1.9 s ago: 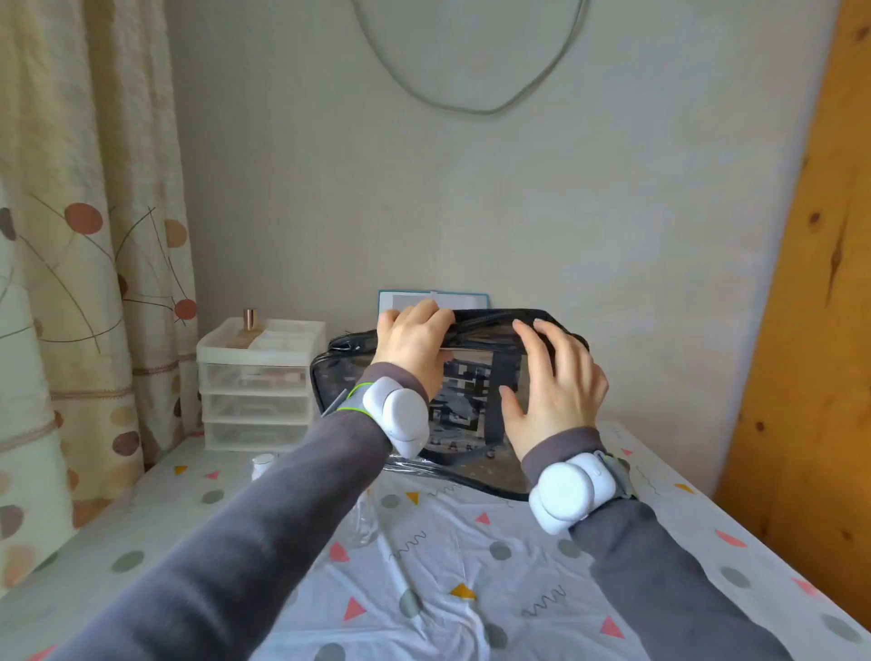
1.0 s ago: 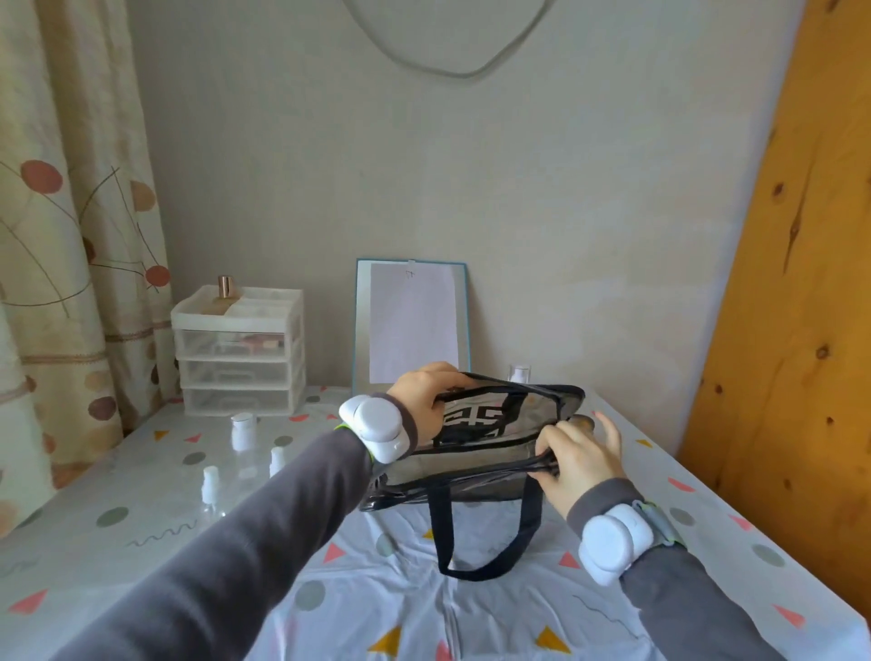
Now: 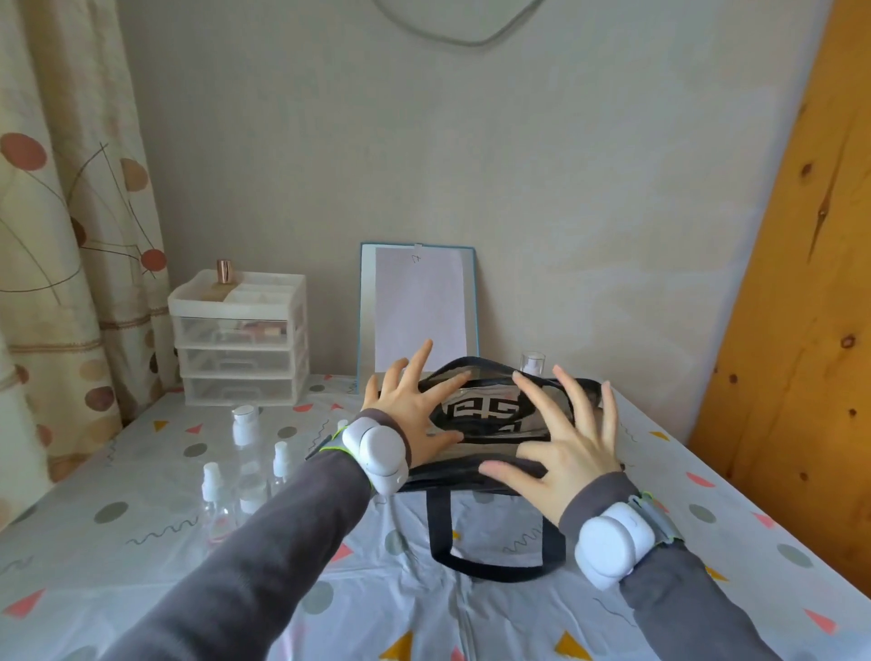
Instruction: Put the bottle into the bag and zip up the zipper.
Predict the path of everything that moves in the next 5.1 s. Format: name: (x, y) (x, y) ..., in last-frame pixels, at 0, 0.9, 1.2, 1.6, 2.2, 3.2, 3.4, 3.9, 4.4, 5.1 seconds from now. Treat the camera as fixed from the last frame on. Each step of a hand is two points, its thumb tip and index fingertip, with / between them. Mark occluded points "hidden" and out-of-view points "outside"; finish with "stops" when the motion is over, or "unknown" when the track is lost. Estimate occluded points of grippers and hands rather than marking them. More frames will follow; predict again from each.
clear zip bag with black trim: (483, 433) (487, 447) (481, 445) (488, 450) (499, 443) (499, 487) (499, 493) (492, 495) (492, 490) (487, 486)
tall clear pump bottle: (249, 459) (249, 459) (249, 459) (249, 459) (249, 459) (249, 459) (249, 459) hidden hidden (288, 366)
left hand: (460, 432)/(470, 370) (468, 457)/(456, 398) (439, 489)/(448, 464) (436, 442)/(442, 437) (467, 448)/(463, 461) (459, 524)/(449, 457) (412, 493)/(418, 469) (254, 413)/(241, 387) (258, 423)/(235, 406) (293, 321)/(252, 317)
right hand: (479, 460)/(516, 480) (472, 481)/(502, 401) (475, 476)/(492, 410) (474, 445)/(497, 435) (504, 436)/(524, 468) (501, 497)/(534, 418) (497, 508)/(534, 418) (481, 515)/(520, 416) (478, 505)/(514, 410) (474, 500)/(509, 407)

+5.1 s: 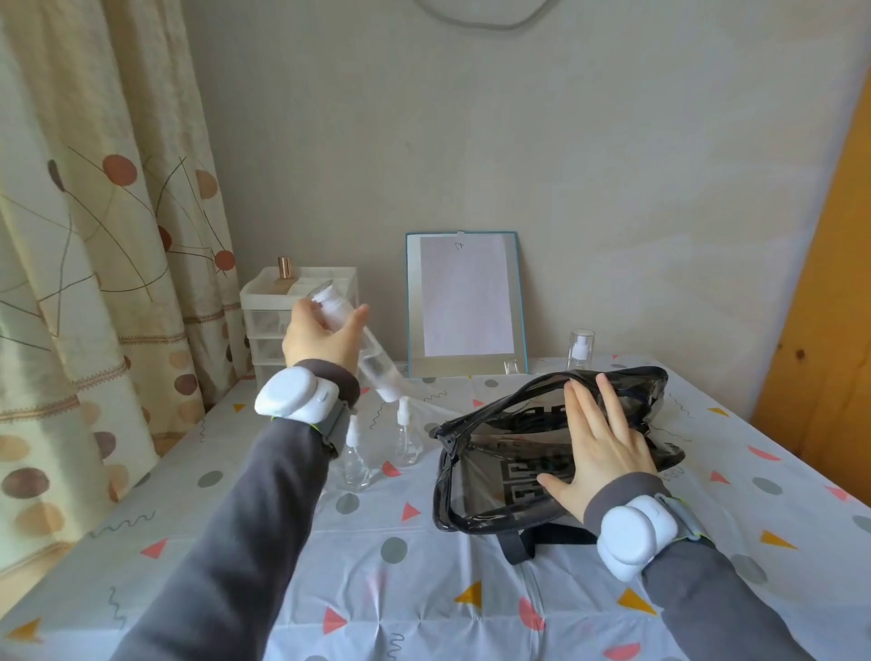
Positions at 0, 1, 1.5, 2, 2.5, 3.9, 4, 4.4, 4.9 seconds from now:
clear zip bag with black trim: (547, 451) (553, 440) (552, 445) (554, 439) (556, 442) (557, 437) stops
tall clear pump bottle: (359, 345) (538, 396) (536, 421) (539, 439) (529, 434) (521, 431) stops
small clear spray bottle: (407, 433) (407, 433) (407, 433) (407, 433) (407, 433) hidden hidden hidden (433, 348)
left hand: (363, 303)/(326, 302) (515, 376)/(486, 360) (473, 387)/(481, 398) (493, 375)/(492, 395) (494, 373)/(493, 391) (412, 403)/(388, 382) (409, 410)/(388, 390) (412, 411)/(397, 415) (421, 322)/(416, 340)
right hand: (534, 464)/(565, 377) (540, 428)/(558, 414) (554, 457)/(577, 440) (557, 455)/(571, 435) (559, 443)/(564, 427) (558, 460)/(557, 371) stops

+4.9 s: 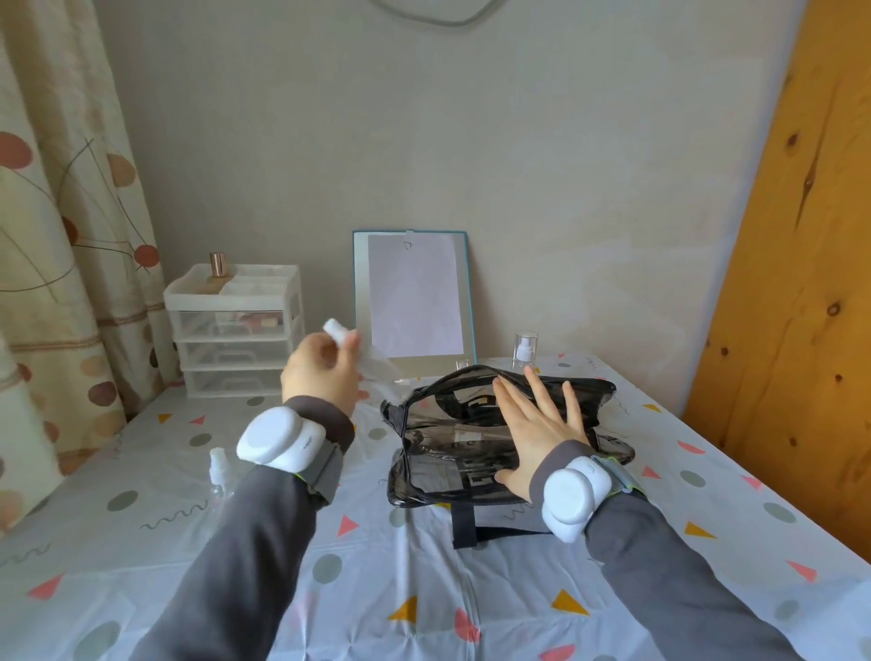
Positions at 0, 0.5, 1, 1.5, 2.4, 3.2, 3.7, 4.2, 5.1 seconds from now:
small clear spray bottle: (362, 354) (485, 417) (506, 405) (486, 429) (484, 428) hidden hidden hidden hidden
small clear spray bottle: (280, 463) (280, 463) (280, 463) (280, 463) (280, 463) (280, 463) (295, 437) (305, 419) (477, 410)
left hand: (350, 327)/(347, 345) (480, 406)/(475, 413) (468, 486)/(463, 421) (481, 494)/(440, 369) (478, 482)/(438, 361) (445, 421)/(438, 385) (307, 436)/(278, 415) (314, 411)/(304, 409) (467, 393)/(464, 386)
right hand: (497, 462)/(496, 371) (462, 433)/(471, 391) (488, 411)/(498, 393) (472, 440)/(487, 416) (495, 416)/(486, 410) (470, 477)/(486, 402) (470, 486)/(487, 386) (470, 485)/(486, 384) (473, 438)/(489, 424)

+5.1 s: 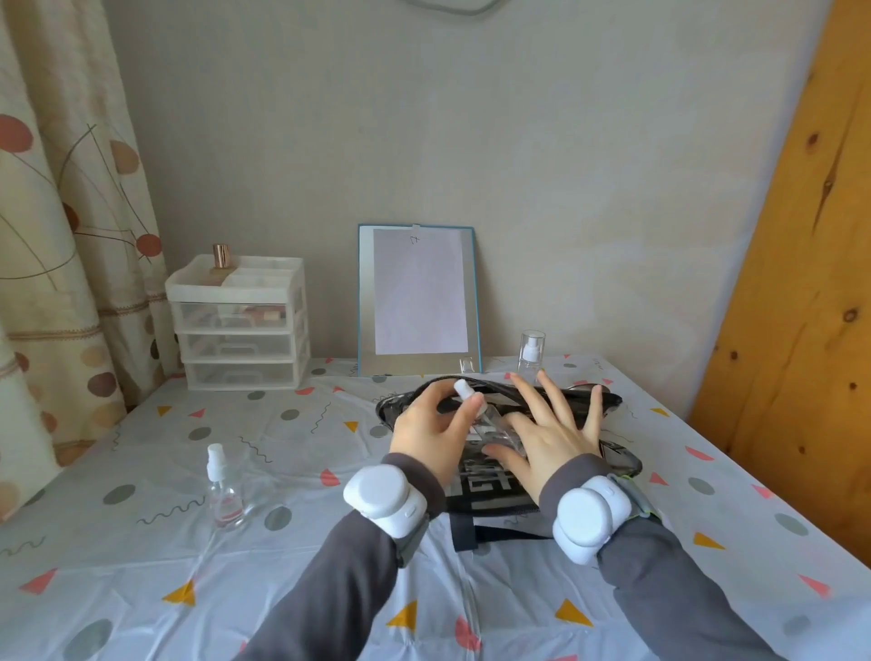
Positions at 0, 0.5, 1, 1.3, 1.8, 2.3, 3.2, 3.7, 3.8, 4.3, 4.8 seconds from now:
clear zip bag with black trim: (501, 447) (500, 425) (498, 430) (496, 425) (500, 427) (502, 429) (503, 428) (509, 437) (508, 438) (500, 436) (497, 435)
small clear spray bottle: (486, 413) (494, 432) (498, 445) (489, 439) (489, 439) hidden hidden hidden hidden hidden hidden
small clear spray bottle with pink label: (223, 488) (223, 488) (223, 488) (223, 488) (223, 488) (261, 455) (337, 390) (453, 416) (457, 418) (499, 385) (498, 441)
left hand: (476, 395)/(472, 388) (435, 414)/(451, 358) (432, 421)/(447, 360) (428, 417)/(445, 358) (420, 420)/(452, 376) (265, 463)/(215, 432) (340, 364)/(341, 354) (443, 377)/(446, 384) (449, 377)/(450, 384) (442, 479)/(432, 402) (448, 475)/(418, 376)
right hand: (480, 441)/(496, 426) (504, 445)/(513, 419) (516, 437)/(511, 406) (503, 429)/(494, 396) (490, 447)/(476, 375) (464, 447)/(465, 374) (455, 443)/(467, 376) (452, 449)/(458, 404) (462, 436)/(472, 412) (510, 400)/(515, 368) (519, 440)/(523, 421)

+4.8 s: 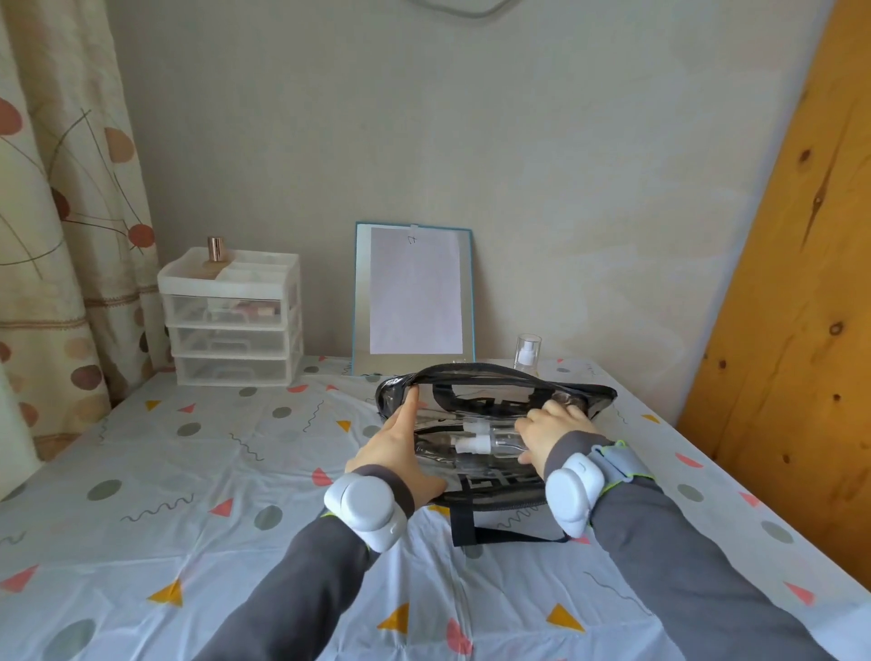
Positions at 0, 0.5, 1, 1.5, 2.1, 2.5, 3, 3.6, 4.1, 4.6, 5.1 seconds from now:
clear zip bag with black trim: (493, 439) (486, 442) (487, 439) (485, 431) (489, 427) (452, 429) (400, 446) (403, 446) (405, 443) (401, 446) (402, 450)
left hand: (442, 477)/(415, 378) (440, 473)/(404, 375) (443, 454)/(403, 368) (448, 420)/(411, 377) (429, 407)/(420, 397) (385, 369)/(375, 362) (329, 397)/(324, 398) (451, 373)/(455, 338) (438, 355)/(452, 350) (438, 358)/(451, 355) (436, 367)/(448, 365)
right hand: (514, 444)/(518, 425) (501, 429)/(508, 433) (493, 431)/(521, 439) (504, 461)/(510, 434) (507, 396)/(523, 400) (472, 358)/(484, 364) (416, 375)/(431, 379) (521, 381)/(519, 360) (527, 424)/(523, 430) (520, 440)/(517, 446) (518, 441)/(512, 445)

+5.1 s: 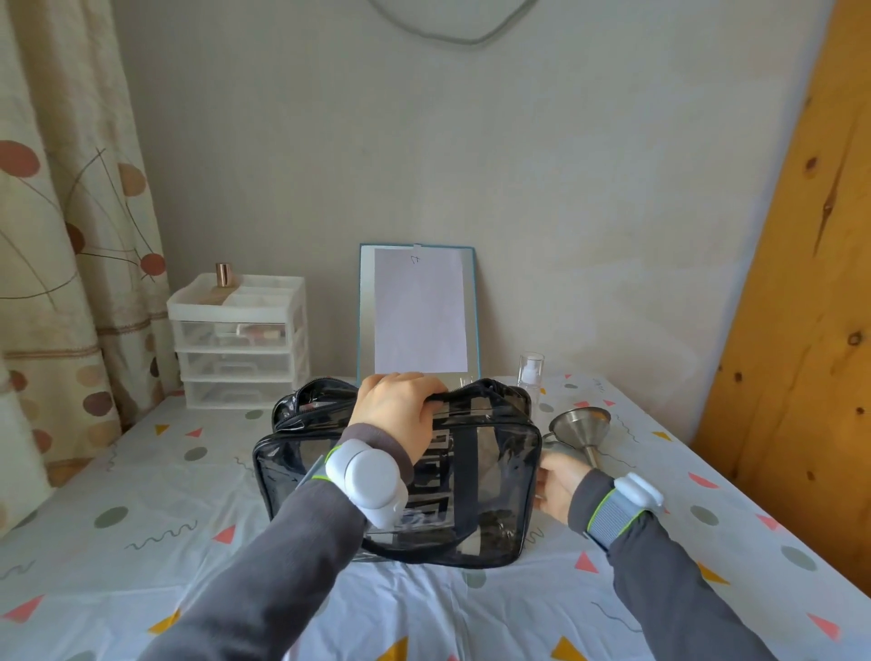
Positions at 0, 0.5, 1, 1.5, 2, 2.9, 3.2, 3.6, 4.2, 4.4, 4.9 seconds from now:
left hand: (432, 389)/(445, 386) (448, 388)/(448, 378) (486, 403)/(475, 362) (506, 396)/(498, 373) (498, 372)/(502, 392) (456, 349)/(459, 369) (445, 352)/(445, 382) (382, 346)/(388, 363) (345, 352)/(345, 375) (309, 354)/(308, 375) (297, 373)/(288, 381)
right hand: (521, 461)/(514, 466) (526, 447)/(524, 435) (529, 406)/(548, 405) (514, 367)/(536, 366) (514, 366)/(519, 362) (491, 389)/(498, 380) (455, 372)/(450, 361) (479, 380)/(474, 379) (387, 380)/(388, 372) (400, 368)/(400, 374) (398, 374)/(401, 378)

